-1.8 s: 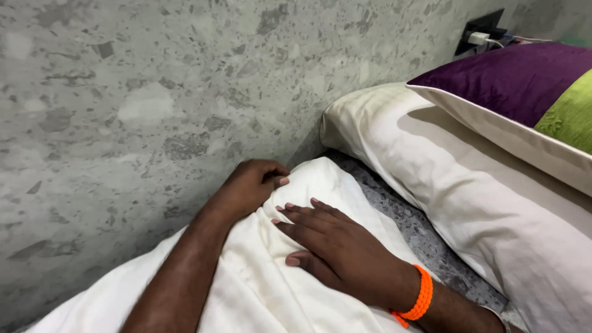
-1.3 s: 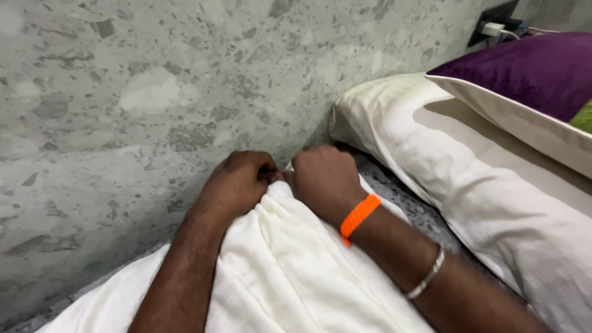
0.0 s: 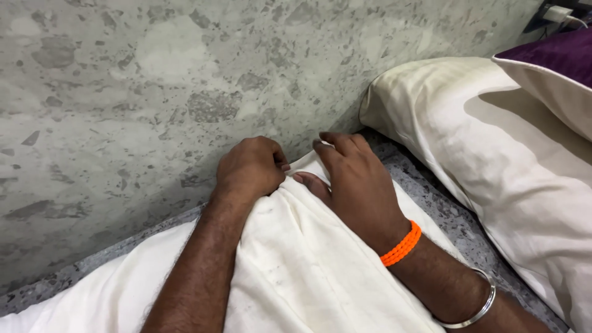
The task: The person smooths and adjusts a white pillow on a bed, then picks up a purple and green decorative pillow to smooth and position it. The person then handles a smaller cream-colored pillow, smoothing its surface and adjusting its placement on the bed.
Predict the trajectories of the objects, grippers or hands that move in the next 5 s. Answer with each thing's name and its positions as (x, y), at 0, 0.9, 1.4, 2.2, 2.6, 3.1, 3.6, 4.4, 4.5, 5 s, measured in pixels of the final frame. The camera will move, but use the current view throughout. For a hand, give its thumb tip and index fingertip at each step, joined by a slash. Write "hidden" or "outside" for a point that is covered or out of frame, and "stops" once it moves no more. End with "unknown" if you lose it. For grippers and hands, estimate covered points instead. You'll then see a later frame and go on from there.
white pillow in pillowcase: (259, 273) (258, 273) (257, 271) (253, 288) (245, 296) (238, 301) (240, 302) (253, 287) (252, 287) (233, 317)
left hand: (282, 175)/(285, 167) (299, 164)/(305, 159) (300, 176)/(293, 180) (318, 185)/(316, 174) (292, 187)/(291, 190) (305, 213)/(307, 199) (309, 207)/(300, 203) (308, 134)/(309, 132) (301, 126)/(303, 121) (280, 238)/(226, 168)
right hand: (298, 176)/(315, 148) (295, 203)/(296, 200) (320, 160)/(325, 158) (327, 214)/(337, 202) (324, 214)/(324, 210) (313, 213)/(313, 214) (320, 232)/(325, 229) (323, 168)/(337, 159) (321, 160)/(336, 151) (310, 177)/(320, 173)

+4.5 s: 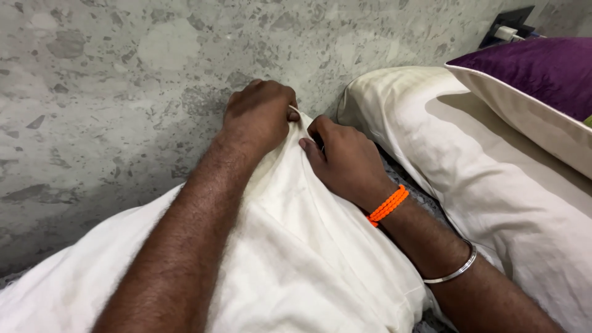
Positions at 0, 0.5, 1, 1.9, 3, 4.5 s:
white pillow in pillowcase: (245, 254) (230, 272) (224, 280) (232, 262) (217, 263) outside
left hand: (286, 119)/(289, 115) (269, 203)/(223, 151) (270, 203)/(233, 177) (236, 152)/(228, 160) (119, 190)/(117, 200) unknown
right hand: (303, 144)/(315, 138) (294, 158)/(303, 155) (276, 192)/(276, 188) (294, 180)/(304, 164) (288, 171)/(304, 126) (218, 213)/(235, 110)

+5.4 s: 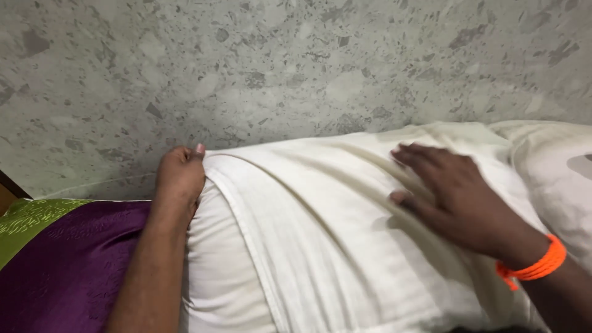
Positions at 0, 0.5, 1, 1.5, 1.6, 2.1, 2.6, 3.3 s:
white pillow in pillowcase: (352, 236) (352, 235) (352, 242) (357, 242) (356, 244) (358, 244) stops
left hand: (201, 147)/(204, 164) (224, 252)/(179, 227) outside/(211, 291) outside/(241, 281) outside/(242, 277) outside/(252, 267) (257, 321)/(236, 276) (273, 316)/(219, 263)
right hand: (400, 194)/(399, 153) (371, 268)/(371, 227) (340, 306)/(342, 277) outside/(311, 299) outside/(311, 307) outside outside (281, 317)/(279, 295)

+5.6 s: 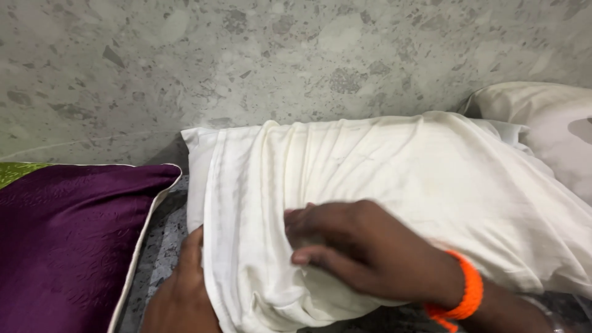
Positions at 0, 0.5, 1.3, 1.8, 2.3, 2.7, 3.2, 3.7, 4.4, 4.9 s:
white pillow in pillowcase: (379, 208) (374, 215) (375, 211) (370, 200) (359, 209) (364, 208) (362, 207) (352, 204) (348, 208) (346, 208)
left hand: outside/(224, 294) (204, 175)/(186, 164) (216, 175)/(207, 161) (230, 187)/(230, 164) (224, 114)/(212, 120) (221, 121)/(212, 126) (187, 136)/(177, 147) (230, 220)/(191, 217) (180, 267)/(170, 266) (207, 312)/(194, 302)
right hand: (300, 255)/(296, 246) (374, 145)/(381, 148) (363, 125)/(367, 128) (299, 97)/(302, 103) (300, 132)/(305, 118) (302, 141)/(303, 121) (311, 151)/(320, 139) (313, 150)/(323, 140) (317, 154)/(325, 144) (323, 157)/(330, 139)

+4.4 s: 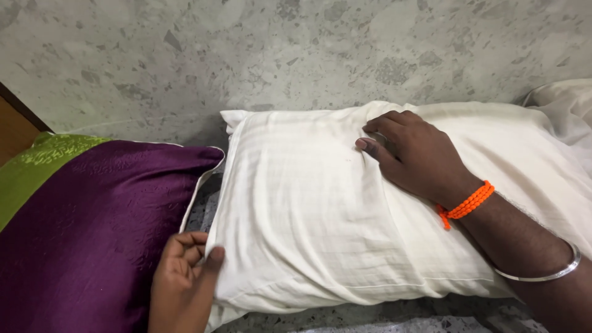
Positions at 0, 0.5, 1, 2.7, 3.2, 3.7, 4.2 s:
white pillow in pillowcase: (388, 203) (386, 203) (386, 202) (396, 204) (404, 192) (396, 194) (379, 201)
left hand: (218, 243)/(208, 240) (238, 288)/(226, 277) (220, 266)/(212, 277) unknown
right hand: (361, 145)/(370, 136) (369, 149)/(379, 131) (391, 175)/(384, 148) (393, 233)/(400, 212) (323, 229)/(330, 227) (308, 123)/(323, 123) (293, 111)/(305, 112)

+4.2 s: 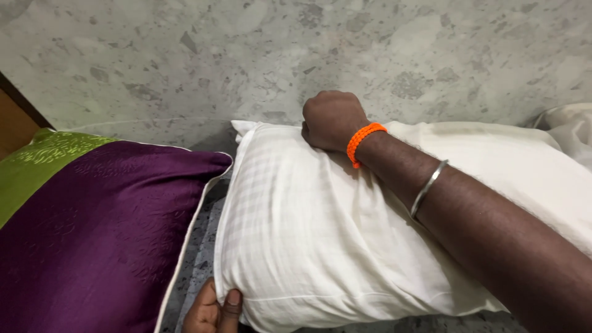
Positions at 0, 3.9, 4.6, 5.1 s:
white pillow in pillowcase: (393, 222) (412, 150) (393, 151) (395, 138)
left hand: (237, 288)/(236, 270) (111, 67)/(127, 69) (72, 65)/(118, 70) (64, 31)/(133, 29)

